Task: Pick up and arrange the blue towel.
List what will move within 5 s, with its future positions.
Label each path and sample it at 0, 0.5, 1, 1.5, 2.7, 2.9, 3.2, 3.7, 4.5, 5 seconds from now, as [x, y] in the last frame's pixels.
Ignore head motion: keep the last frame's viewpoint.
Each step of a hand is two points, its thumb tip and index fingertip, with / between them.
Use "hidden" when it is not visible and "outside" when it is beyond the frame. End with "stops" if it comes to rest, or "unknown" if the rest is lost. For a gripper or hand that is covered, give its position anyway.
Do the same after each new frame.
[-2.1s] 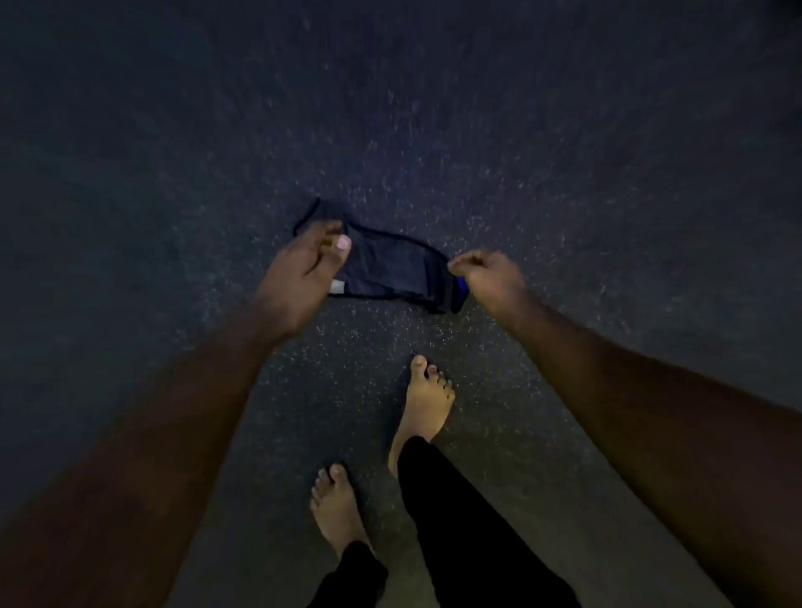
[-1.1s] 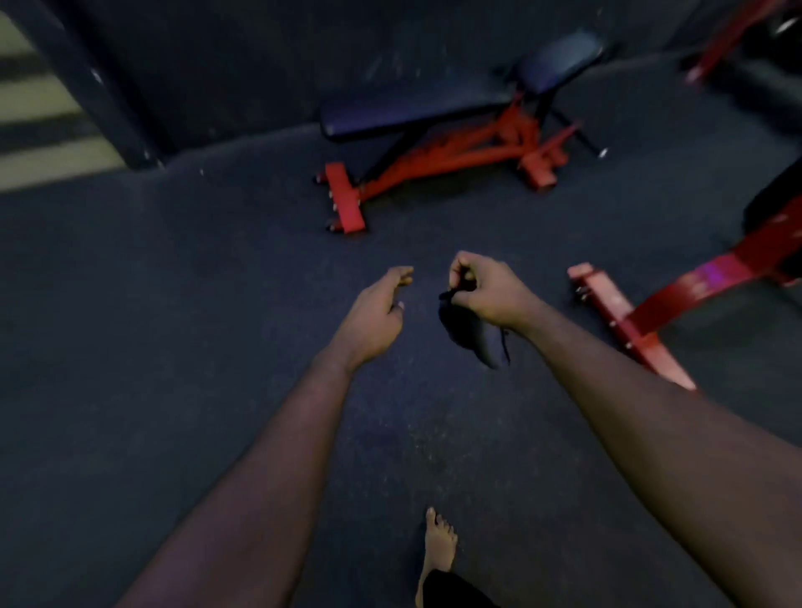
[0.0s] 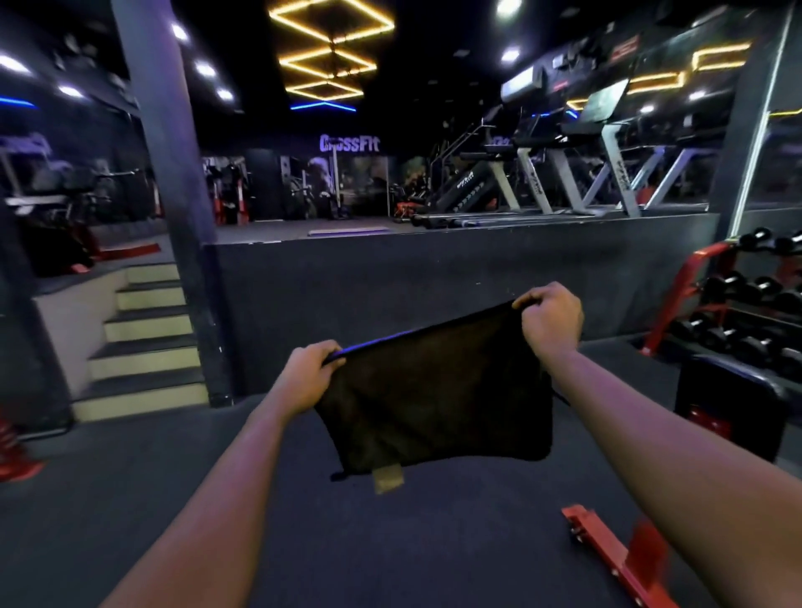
blue and dark gray towel: [436, 395] [407, 407] [365, 422] [376, 435] [362, 395] [356, 413] [377, 412] [343, 368] [350, 394] [358, 404]
left hand: [338, 363]/[340, 367] [311, 298]/[308, 307] [361, 323]/[363, 339] [375, 341]/[376, 337] [312, 340]/[318, 333] [302, 349]/[324, 342] [368, 329]/[366, 328] [293, 273]/[288, 284] [286, 334]/[309, 326] [342, 336]/[356, 315]
right hand: [543, 318]/[514, 309] [518, 314]/[520, 320] [382, 340]/[382, 340] [373, 328]/[383, 332] [373, 320]/[382, 298] [385, 341]/[394, 330] [367, 328]/[388, 317] [398, 383]/[402, 382] [393, 326]/[411, 335] [371, 335]/[385, 338]

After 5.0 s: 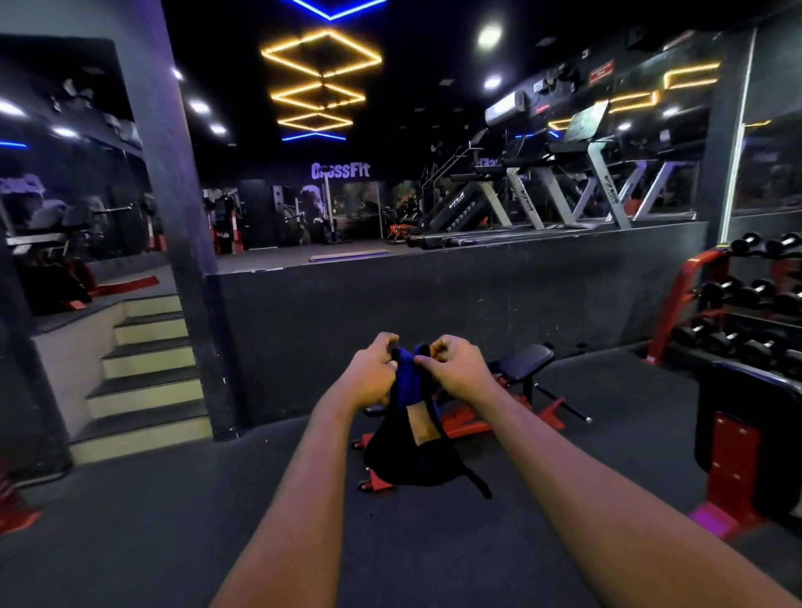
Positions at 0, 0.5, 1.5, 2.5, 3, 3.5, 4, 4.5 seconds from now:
blue and dark gray towel: [411, 432] [409, 436] [384, 424] [373, 418] [370, 426] [369, 430] [372, 430] [383, 446]
left hand: [388, 361]/[399, 339] [394, 355]/[392, 356] [363, 343]/[349, 360] [320, 345]/[326, 360] [324, 350]/[330, 366] [325, 355]/[330, 372] [327, 354]/[335, 373] [327, 354]/[337, 372]
right hand: [417, 359]/[431, 362] [412, 358]/[414, 361] [418, 423]/[424, 416] [397, 398]/[400, 394] [393, 404]/[412, 383] [395, 409]/[403, 405] [399, 402]/[395, 411] [401, 411]/[404, 396]

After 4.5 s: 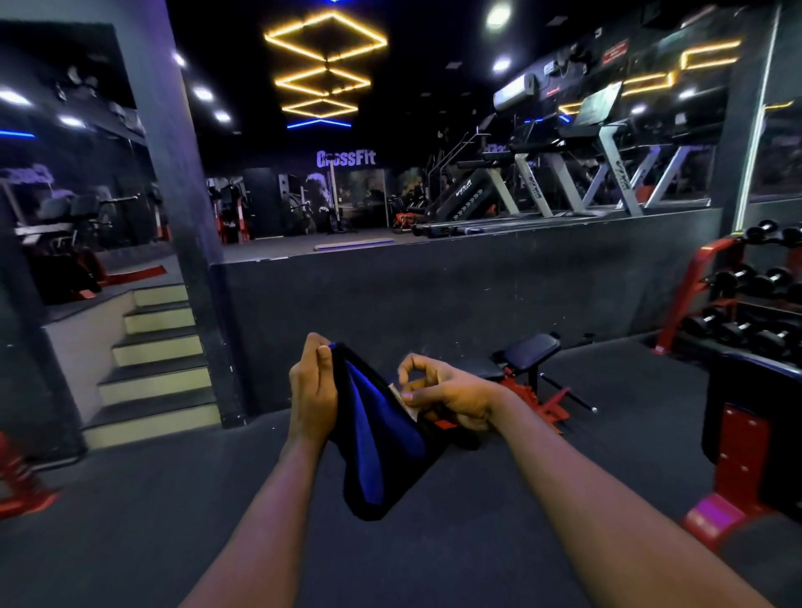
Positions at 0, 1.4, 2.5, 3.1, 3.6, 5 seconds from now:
blue and dark gray towel: [380, 436] [382, 433] [376, 421] [389, 436] [416, 447] [314, 337]
left hand: [322, 344]/[334, 362] [329, 344]/[337, 363] [311, 346]/[317, 359] [367, 341]/[353, 354] [412, 353]/[397, 364] [292, 344]/[295, 338]
right hand: [399, 401]/[401, 386] [413, 411]/[396, 418] [390, 402]/[390, 400] [380, 406]/[392, 387] [417, 382]/[417, 393] [319, 314]/[322, 317]

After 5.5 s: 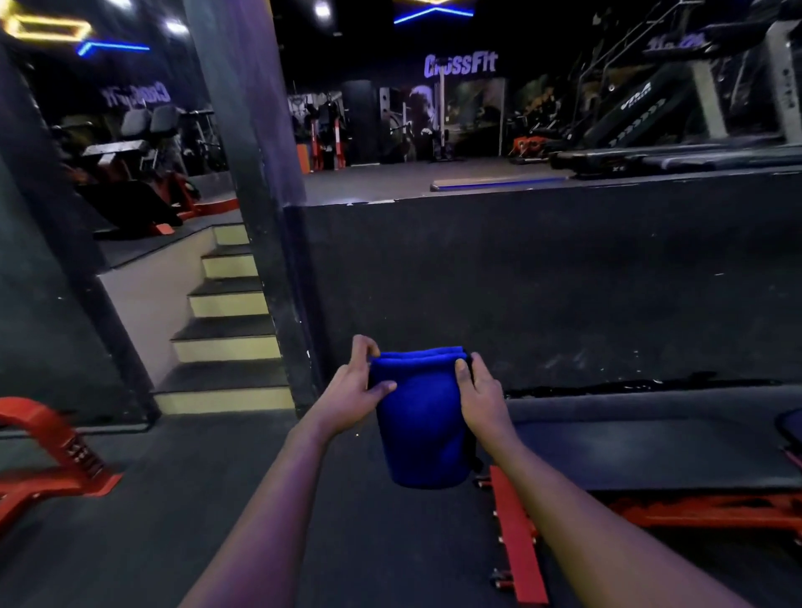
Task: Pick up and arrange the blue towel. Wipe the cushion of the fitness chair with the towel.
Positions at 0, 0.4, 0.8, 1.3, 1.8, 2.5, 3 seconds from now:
blue and dark gray towel: [424, 416] [399, 325] [420, 290] [450, 286] [494, 323] [507, 368] [524, 412]
left hand: [392, 382]/[381, 360] [377, 288]/[373, 286] [407, 256]/[403, 259] [448, 258]/[447, 261] [502, 305]/[508, 305] [540, 344]/[548, 351] [565, 400]/[577, 404]
right hand: [462, 361]/[464, 365] [430, 286]/[424, 303] [445, 272]/[446, 280] [476, 275]/[473, 281] [514, 315]/[514, 320] [521, 369]/[521, 375] [534, 405]/[537, 418]

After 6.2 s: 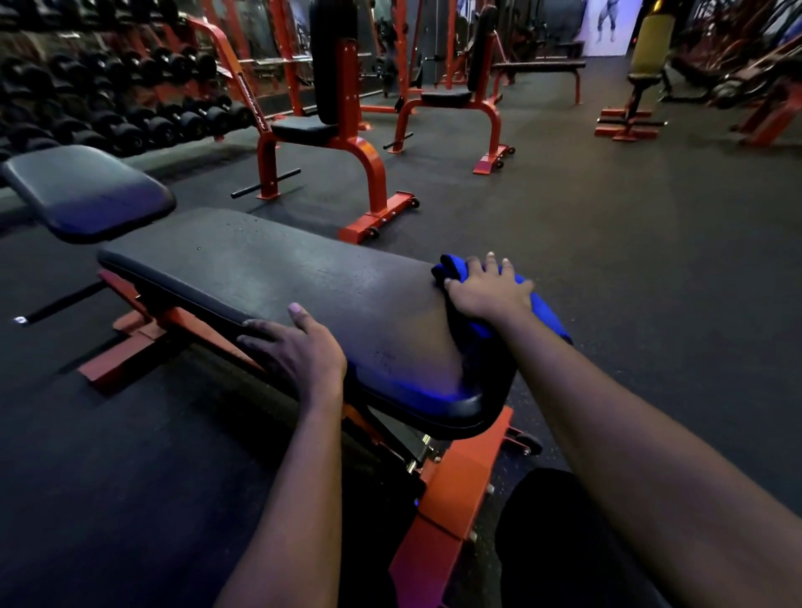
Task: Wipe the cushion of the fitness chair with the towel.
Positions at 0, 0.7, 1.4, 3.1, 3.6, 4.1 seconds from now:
blue and dark gray towel: [499, 311] [483, 309] [466, 301] [427, 372] [427, 383] [435, 377]
right hand: [448, 279]/[471, 260] [448, 291]/[453, 264] [409, 292]/[409, 262] [362, 346]/[381, 302] [354, 349]/[393, 319] [370, 350]/[395, 314]

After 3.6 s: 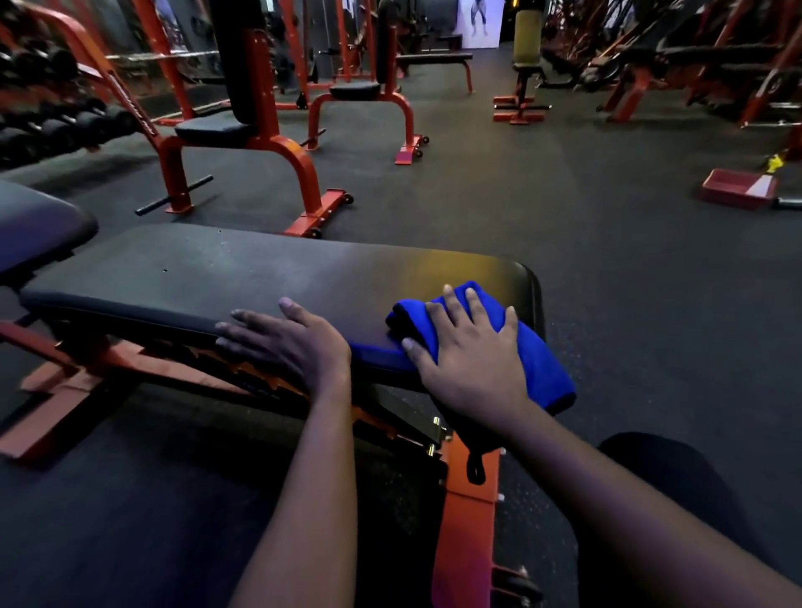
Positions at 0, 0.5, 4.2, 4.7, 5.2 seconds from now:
blue and dark gray towel: [484, 357] [487, 350] hidden hidden [439, 303]

